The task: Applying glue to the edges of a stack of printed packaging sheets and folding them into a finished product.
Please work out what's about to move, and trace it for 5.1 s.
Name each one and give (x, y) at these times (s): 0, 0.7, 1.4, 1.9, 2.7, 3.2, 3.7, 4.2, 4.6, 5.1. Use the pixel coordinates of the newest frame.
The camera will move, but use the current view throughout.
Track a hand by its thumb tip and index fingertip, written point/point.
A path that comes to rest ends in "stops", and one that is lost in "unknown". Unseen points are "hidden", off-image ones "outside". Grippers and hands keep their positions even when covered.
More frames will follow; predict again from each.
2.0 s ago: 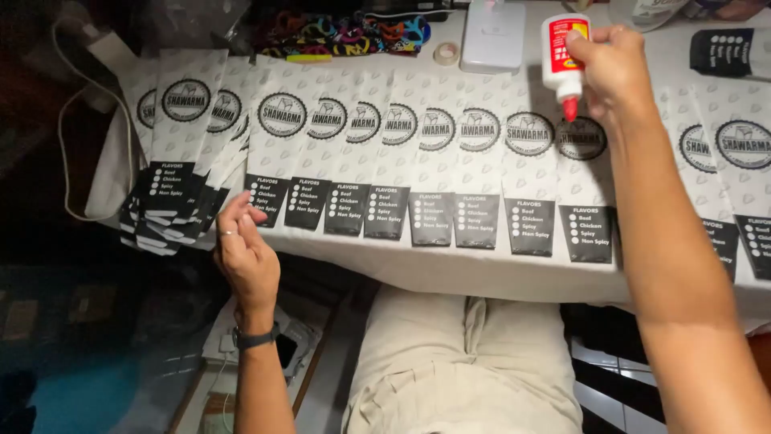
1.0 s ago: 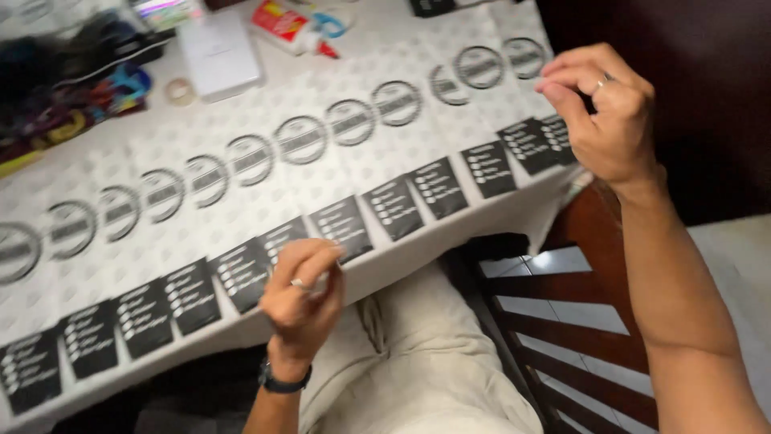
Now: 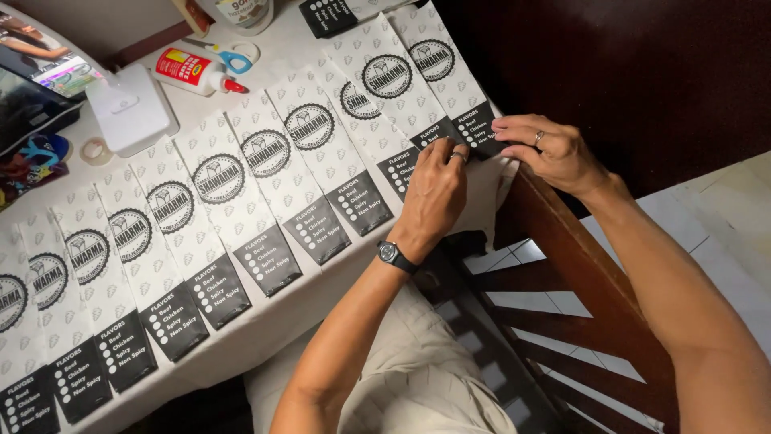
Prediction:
left hand: (460, 164)/(465, 153) (484, 162)/(483, 157) (477, 157)/(475, 156) (481, 153)/(473, 146) (442, 182)/(435, 159) (447, 186)/(442, 173) (447, 184)/(443, 178) (445, 184)/(442, 180) (439, 176)/(436, 174) (439, 172)/(433, 169)
right hand: (499, 148)/(491, 133) (500, 141)/(497, 140) (486, 140)/(508, 120) (492, 133)/(503, 121) (461, 165)/(454, 150) (464, 170)/(459, 159) (466, 169)/(463, 166) (465, 167)/(463, 165) (460, 160)/(465, 161) (448, 160)/(465, 149)

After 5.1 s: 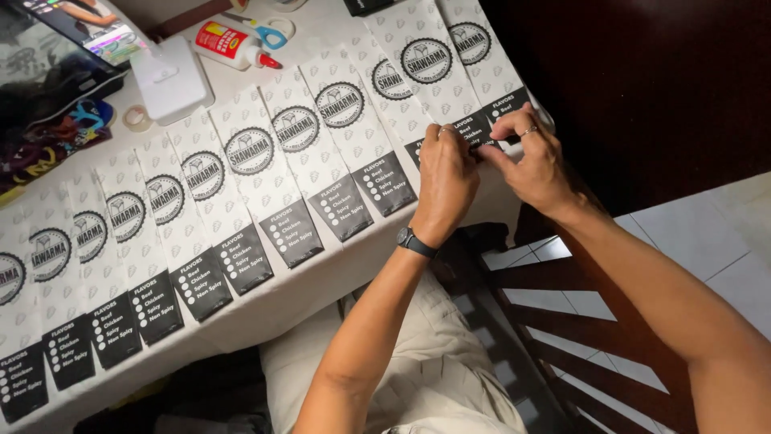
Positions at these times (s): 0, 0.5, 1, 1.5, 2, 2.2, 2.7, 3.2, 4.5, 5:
left hand: (467, 158)/(462, 155) (481, 160)/(468, 146) (459, 165)/(463, 157) (431, 187)/(429, 174) (435, 184)/(429, 182) (431, 182)/(429, 183) (430, 180)/(425, 181) (421, 180)/(418, 171) (385, 204)/(375, 201) (370, 206)/(377, 207)
right hand: (477, 146)/(497, 135) (484, 137)/(494, 139) (478, 136)/(491, 135) (455, 174)/(452, 161) (451, 177)/(448, 172) (453, 173)/(453, 172) (448, 167)/(458, 167) (447, 155)/(457, 153) (398, 202)/(388, 192) (412, 198)/(398, 188)

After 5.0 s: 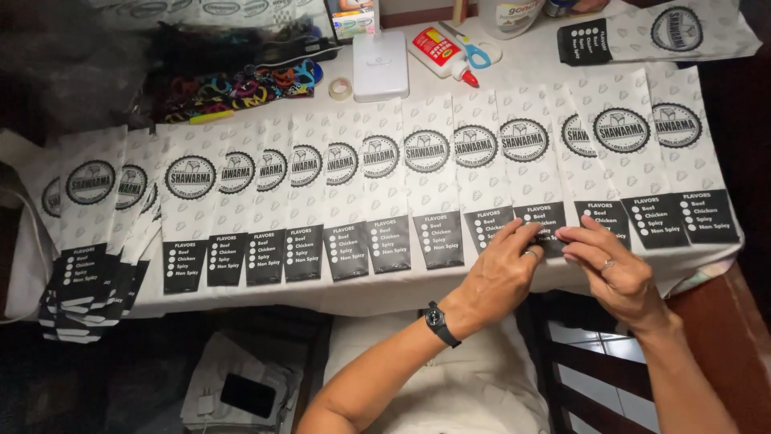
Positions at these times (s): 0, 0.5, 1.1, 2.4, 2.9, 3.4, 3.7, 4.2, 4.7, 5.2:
left hand: (528, 250)/(532, 253) (534, 250)/(531, 242) (542, 250)/(535, 245) (485, 254)/(479, 259) (476, 257)/(482, 250) (486, 253)/(489, 248) (444, 267)/(443, 253) (437, 269)/(434, 264) (436, 259)/(428, 263) (429, 261)/(424, 250)
right hand: (571, 258)/(564, 245) (565, 245)/(574, 248) (564, 236)/(562, 232) (508, 249)/(516, 254) (504, 245)/(515, 237) (509, 241)/(509, 237) (471, 263)/(466, 249) (459, 267)/(455, 262) (458, 258)/(464, 263) (452, 259)/(462, 247)

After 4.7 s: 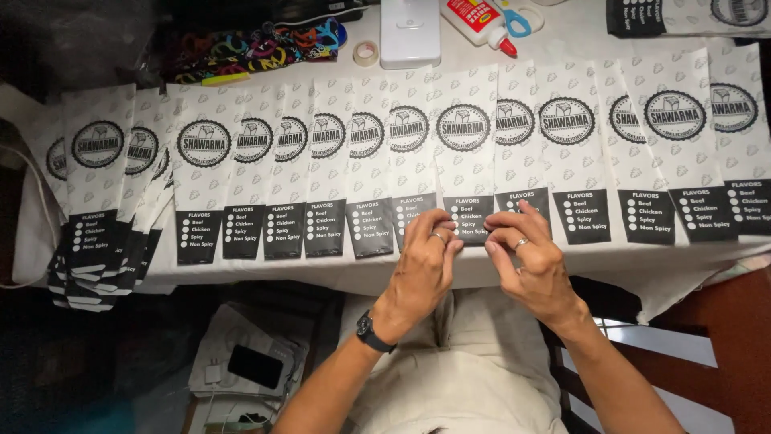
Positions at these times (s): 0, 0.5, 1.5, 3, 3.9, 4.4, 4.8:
left hand: (462, 241)/(452, 244) (453, 242)/(450, 231) (403, 255)/(404, 238) (405, 236)/(394, 237) (374, 255)/(361, 243) (357, 259)/(354, 255) (356, 252)/(351, 253)
right hand: (485, 241)/(492, 246) (478, 241)/(490, 230) (428, 249)/(424, 242) (419, 235)/(431, 228) (417, 242)/(407, 236) (382, 250)/(380, 251) (380, 245)/(384, 248)

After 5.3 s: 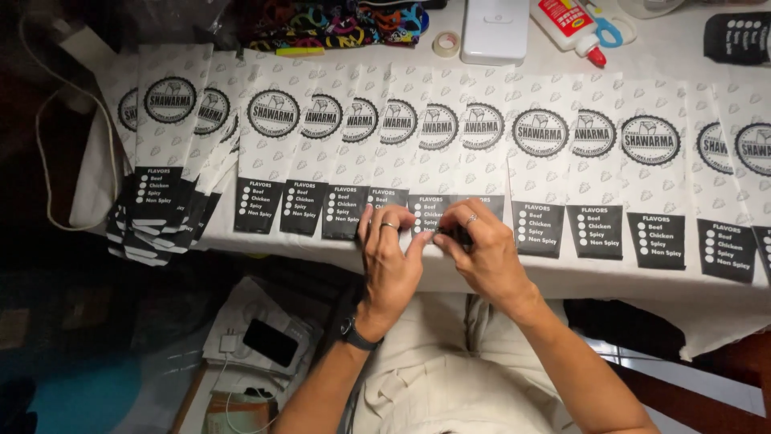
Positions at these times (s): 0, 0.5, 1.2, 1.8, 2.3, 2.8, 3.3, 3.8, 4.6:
left hand: (428, 232)/(411, 225) (429, 228)/(418, 216) (370, 241)/(368, 231) (367, 235)/(362, 236) (380, 228)/(361, 223) (381, 226)/(364, 220) (334, 238)/(325, 228) (331, 236)/(328, 229) (335, 223)/(317, 223)
right hand: (437, 233)/(445, 226) (451, 232)/(445, 227) (391, 234)/(390, 234) (394, 233)/(396, 237) (390, 229)/(398, 225) (390, 233)/(396, 225) (379, 235)/(364, 230) (354, 232)/(352, 231) (352, 225)/(357, 225)

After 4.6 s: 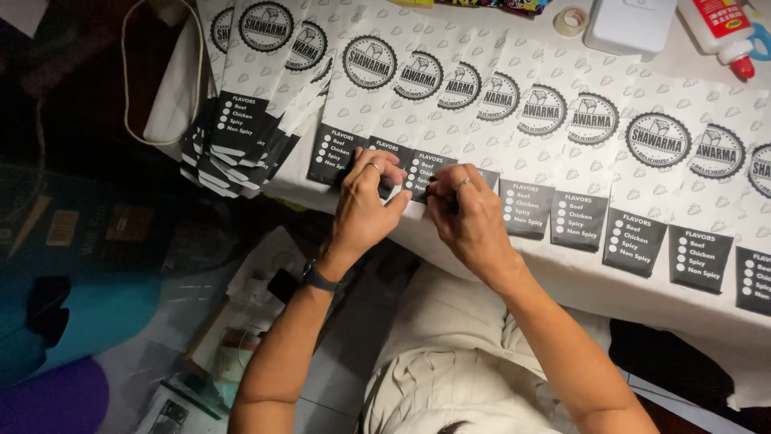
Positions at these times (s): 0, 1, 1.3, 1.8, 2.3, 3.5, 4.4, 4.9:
left hand: (412, 192)/(397, 187) (405, 190)/(399, 183) (388, 178)/(389, 174) (425, 180)/(431, 176) (701, 252)/(663, 270) (766, 341)/(717, 358) (667, 313)/(643, 339) (661, 321)/(634, 350)
right hand: (434, 196)/(443, 197) (438, 201)/(431, 189) (401, 198)/(393, 191) (404, 211)/(401, 213) (697, 306)/(678, 320) outside/(762, 378) (666, 333)/(667, 328) (640, 339)/(654, 345)

